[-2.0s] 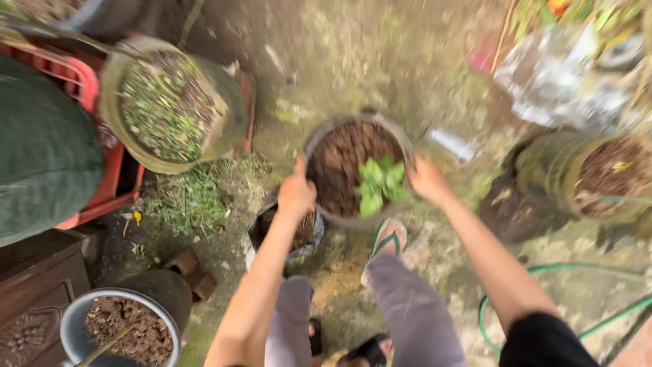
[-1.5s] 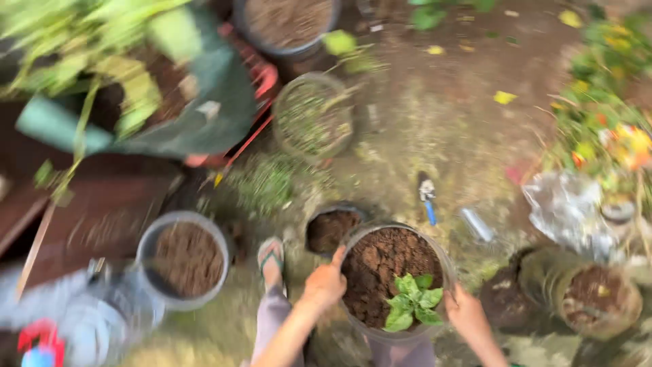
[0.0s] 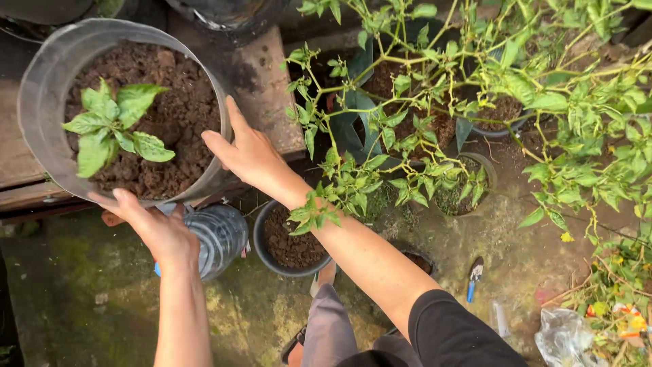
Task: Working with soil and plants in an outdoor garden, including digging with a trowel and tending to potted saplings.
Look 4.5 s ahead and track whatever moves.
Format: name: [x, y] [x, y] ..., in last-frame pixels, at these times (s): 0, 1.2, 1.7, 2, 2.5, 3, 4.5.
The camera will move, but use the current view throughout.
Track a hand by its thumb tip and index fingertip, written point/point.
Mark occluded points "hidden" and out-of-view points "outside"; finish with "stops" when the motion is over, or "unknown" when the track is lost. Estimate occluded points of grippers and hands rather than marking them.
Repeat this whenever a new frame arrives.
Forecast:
black polybag of soil: [416, 263] [416, 263] [416, 263] [416, 263] [416, 263] [422, 273] [495, 276]
clear plastic cup: [499, 318] [499, 318] [499, 318] [499, 318] [499, 318] [499, 318] [586, 359]
left hand: [119, 201]/[101, 195] [345, 266]/[317, 244] [394, 309]/[382, 285] [394, 299]/[389, 282] [402, 260]/[386, 249] [395, 252]/[388, 247] [425, 290]/[424, 284]
right hand: [205, 136]/[234, 97] [453, 365]/[444, 364] outside [455, 357]/[452, 357] [451, 287]/[454, 277] [458, 280]/[459, 277] outside

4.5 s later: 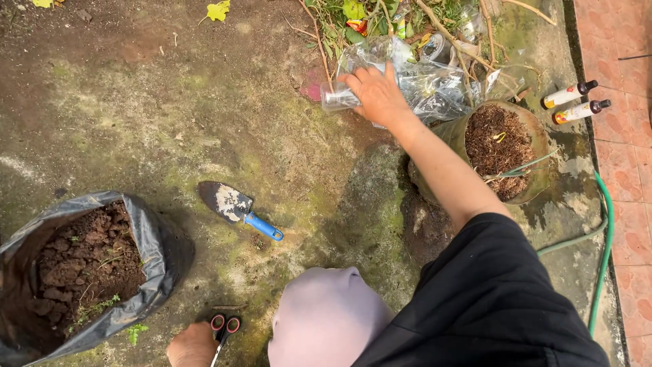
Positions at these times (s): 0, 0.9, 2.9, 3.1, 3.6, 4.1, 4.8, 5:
clear plastic cup: [344, 96] [154, 174] hidden hidden hidden hidden hidden hidden
left hand: [213, 342]/[206, 337] [185, 270]/[161, 212] unknown
right hand: [355, 113]/[342, 76] [182, 112]/[187, 90] unknown

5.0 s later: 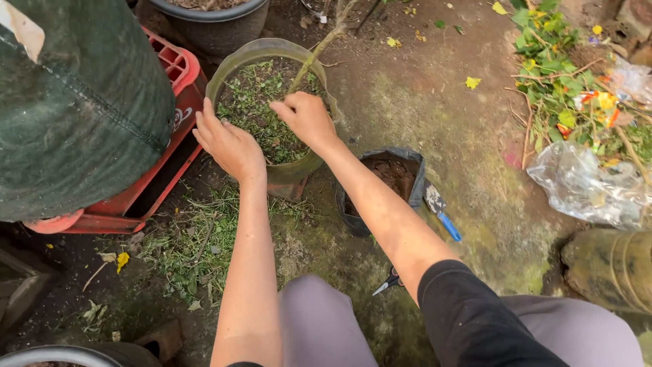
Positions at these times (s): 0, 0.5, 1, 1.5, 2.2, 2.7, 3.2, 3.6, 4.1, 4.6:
left hand: [224, 122]/[205, 100] [222, 129]/[204, 107] [225, 130]/[206, 110] [222, 136]/[209, 117] [229, 136]/[210, 114] [229, 139]/[210, 118] [228, 138]/[208, 116] stops
right hand: [274, 111]/[286, 118] [283, 122]/[288, 124] [292, 121]/[295, 122] [299, 129]/[295, 125] [293, 106]/[301, 103] outside outside outside [311, 84]/[317, 87] [315, 96]/[316, 93]

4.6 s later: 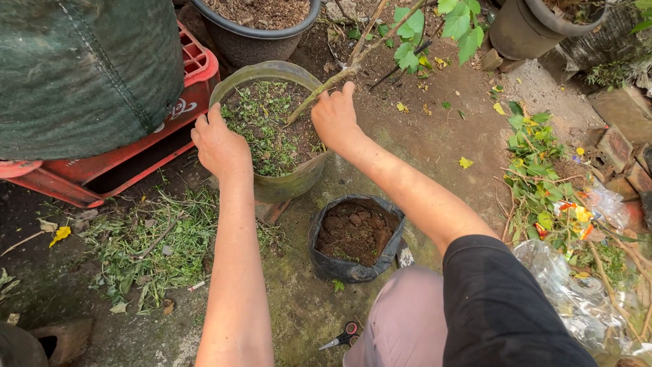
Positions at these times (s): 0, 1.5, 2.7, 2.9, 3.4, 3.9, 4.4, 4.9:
trowel with blue handle: [405, 256] [405, 256] [405, 256] [405, 256] [405, 256] [405, 256] [416, 269] [417, 166]
left hand: [226, 135]/[214, 106] [233, 123]/[213, 103] [226, 133]/[206, 109] [230, 133]/[209, 108] [229, 133]/[212, 110] [214, 144]/[215, 155] [219, 139]/[214, 126] [219, 133]/[202, 111]
right hand: [327, 122]/[329, 119] [273, 153]/[277, 146] [256, 106]/[258, 102] [239, 114]/[245, 110] [267, 113]/[276, 110] [450, 228]/[452, 232] [423, 300]/[429, 296] [445, 201]/[449, 180]

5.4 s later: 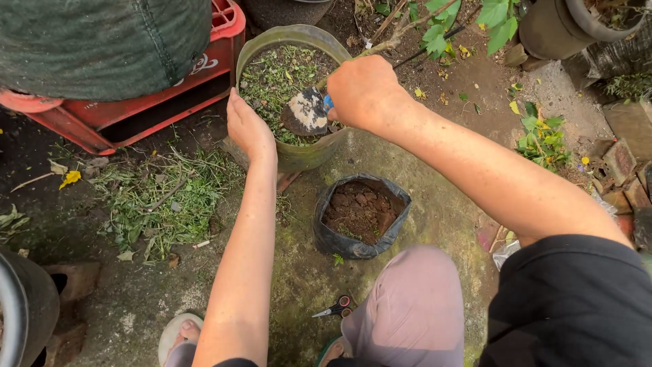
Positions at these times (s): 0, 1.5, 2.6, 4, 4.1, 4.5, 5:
trowel with blue handle: [311, 110] [316, 94] [291, 89] [321, 114] [315, 103] [325, 100] [328, 117]
left hand: [231, 95]/[230, 86] [241, 91]/[234, 81] stops
right hand: [332, 122]/[362, 105] [352, 106]/[378, 93] [326, 101]/[350, 95] [336, 118]/[357, 130] [342, 113]/[368, 112] [355, 118]/[386, 101] [347, 129]/[371, 140]

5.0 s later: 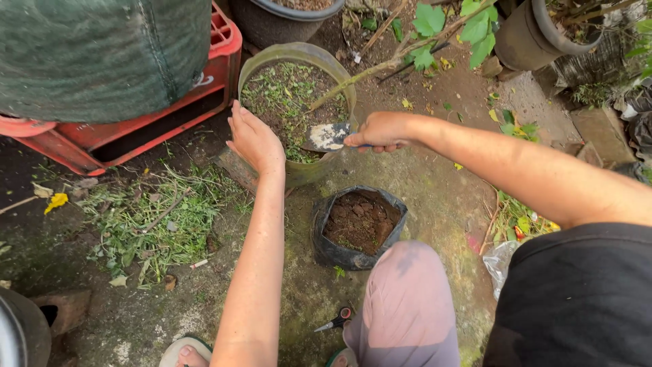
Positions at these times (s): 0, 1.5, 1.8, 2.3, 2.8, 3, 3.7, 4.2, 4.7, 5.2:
trowel with blue handle: [334, 137] [280, 79] [271, 94] [275, 82] [305, 121] [306, 131] [292, 108] [345, 118] [343, 114] [326, 102]
right hand: [345, 145]/[367, 156] [324, 95]/[317, 83] [319, 99]/[312, 89] [321, 101]/[320, 89] [355, 123]/[356, 108] [327, 140]/[342, 128] [313, 124]/[331, 109] [381, 123]/[391, 123] [355, 127]/[387, 125] [342, 113]/[378, 109]

